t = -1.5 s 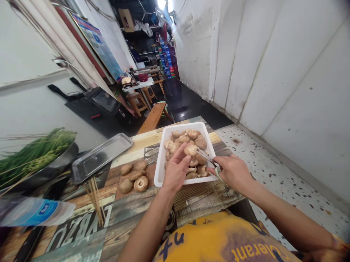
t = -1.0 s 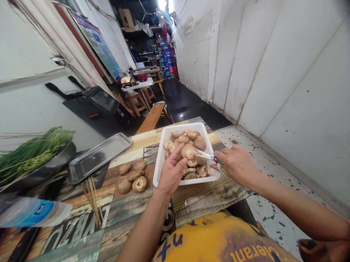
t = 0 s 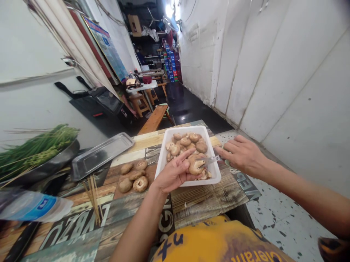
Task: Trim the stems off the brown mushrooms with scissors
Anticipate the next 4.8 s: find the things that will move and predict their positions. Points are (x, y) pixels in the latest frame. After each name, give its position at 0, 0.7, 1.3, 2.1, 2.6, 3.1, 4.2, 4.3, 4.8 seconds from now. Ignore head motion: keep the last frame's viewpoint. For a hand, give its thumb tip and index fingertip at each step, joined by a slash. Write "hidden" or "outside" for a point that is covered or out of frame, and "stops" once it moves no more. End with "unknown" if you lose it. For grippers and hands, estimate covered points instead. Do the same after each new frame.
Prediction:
green-handled scissors: (215, 158) (212, 164) (212, 163) (212, 169) (212, 167) (209, 173) (206, 168) (206, 168) (202, 168)
brown mushroom: (195, 164) (190, 153) (193, 157) (193, 161) (187, 159) (188, 160) (186, 156) stops
left hand: (191, 163)/(196, 152) (193, 161)/(190, 145) (196, 164)/(192, 148) (196, 165)/(193, 152) (188, 163)/(185, 150) (192, 164)/(188, 150) (192, 161)/(183, 147) stops
right hand: (220, 155)/(218, 151) (212, 169)/(218, 164) (214, 167)/(223, 166) (210, 177)/(218, 172) (204, 177)/(207, 178) (201, 182)/(211, 184) (202, 178)/(210, 171) (202, 179)/(211, 173) (199, 178)/(209, 171)

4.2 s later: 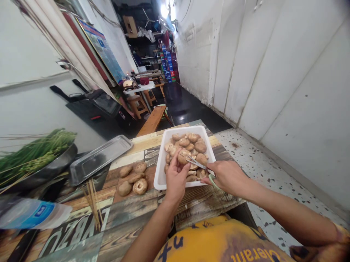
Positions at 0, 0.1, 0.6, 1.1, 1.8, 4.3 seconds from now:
green-handled scissors: (206, 168) (206, 168) (202, 169) (202, 170) (220, 163) (209, 163)
brown mushroom: (184, 156) (184, 156) (185, 157) (184, 157) (140, 171) hidden
left hand: (191, 162)/(182, 148) (191, 162)/(182, 147) (192, 163)/(181, 148) (190, 162)/(179, 148) (141, 175)/(133, 168) (193, 152)/(194, 164)
right hand: (201, 179)/(209, 171) (201, 179)/(211, 173) (198, 179)/(209, 172) (194, 179)/(205, 177) (210, 165)/(217, 169) (219, 158)/(220, 163)

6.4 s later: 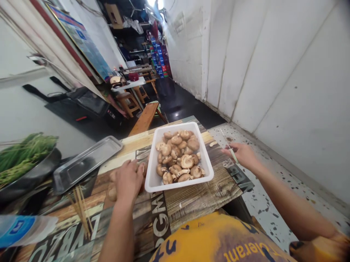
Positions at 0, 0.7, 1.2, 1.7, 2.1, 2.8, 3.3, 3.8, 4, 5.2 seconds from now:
green-handled scissors: (232, 151) (204, 146) (198, 158) (198, 162) (202, 160) (203, 162) (208, 153) (202, 163) (200, 164) (192, 163)
brown mushroom with pale underside: hidden (182, 154) (177, 156) (177, 159) (179, 163) (180, 182) (171, 164) (168, 166) (168, 166) (170, 164)
left hand: (145, 164)/(143, 159) (183, 154)/(179, 148) (174, 152)/(174, 144) (179, 154)/(178, 146) (177, 156)/(181, 151) (183, 163)/(190, 160) (174, 156)/(175, 147) (178, 159)/(178, 144) (174, 154)/(177, 144) (170, 154)/(174, 145)
right hand: (220, 149)/(224, 150) (203, 146)/(207, 145) (203, 161)/(208, 160) (199, 165)/(207, 164) (205, 164)/(211, 160) (207, 152)/(210, 153) (212, 157)/(218, 154) (204, 168)/(209, 162) (198, 171)/(207, 162) (195, 168)/(201, 164)

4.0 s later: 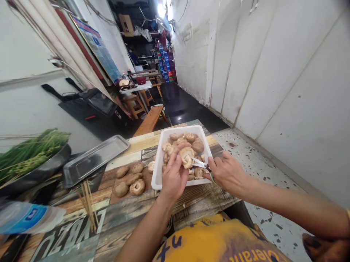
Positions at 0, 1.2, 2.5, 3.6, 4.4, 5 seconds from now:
green-handled scissors: (205, 165) (197, 164) (206, 165) stops
brown mushroom with pale underside: (187, 156) (183, 159) hidden (89, 191) stops
brown mushroom: hidden hidden hidden (183, 156) (188, 163) (185, 157)
left hand: (182, 154)/(185, 144) (177, 154)/(180, 146) (166, 170)/(169, 163) (184, 166)/(181, 149) (187, 163)/(188, 153) (189, 163)/(178, 153)
right hand: (203, 172)/(212, 163) (200, 169)/(205, 165) (204, 165)/(203, 179) (206, 169)/(211, 164) (208, 171)/(215, 169) (205, 173)/(213, 167)

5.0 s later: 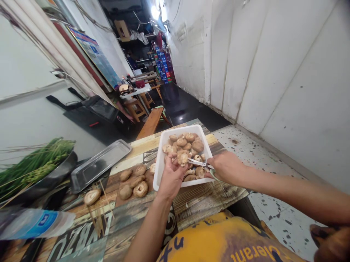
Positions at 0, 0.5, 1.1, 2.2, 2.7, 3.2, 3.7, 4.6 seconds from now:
green-handled scissors: (204, 164) (207, 164) hidden (200, 168) (200, 159) (195, 157) (205, 159) (202, 163)
brown mushroom: (183, 158) (185, 157) (186, 159) (181, 162) (173, 157) (167, 161) (122, 162) (122, 162)
left hand: (188, 164)/(178, 154) (184, 159)/(181, 149) (186, 161)/(184, 148) (181, 161)/(182, 152) (177, 159)/(174, 148) (165, 165)/(166, 152) (169, 168)/(173, 162) (171, 151)/(176, 152)

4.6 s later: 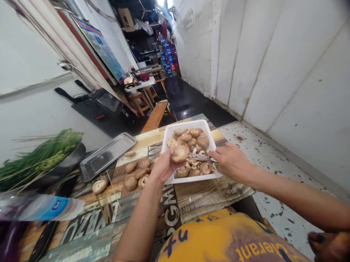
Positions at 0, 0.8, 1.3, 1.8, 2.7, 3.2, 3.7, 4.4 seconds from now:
green-handled scissors: (207, 159) (204, 162) (207, 160) (211, 151) (214, 158) (213, 160) (198, 152) (214, 154)
large brown mushroom: (179, 153) (186, 163) (189, 163) (196, 170) (189, 152) (187, 155) (185, 152) hidden
left hand: (175, 145)/(181, 147) (179, 145)/(190, 152) (182, 146)/(192, 152) (189, 156)/(201, 159) (191, 158)/(187, 139) (187, 156)/(185, 144) (192, 161)/(182, 143) (158, 163)/(157, 159)
right hand: (212, 158)/(212, 157) (206, 162)/(211, 161) (212, 168)/(217, 161) (220, 139)/(222, 141) (214, 164)/(223, 159) (215, 166)/(222, 161) (187, 161)/(196, 164) (206, 158)/(209, 162)

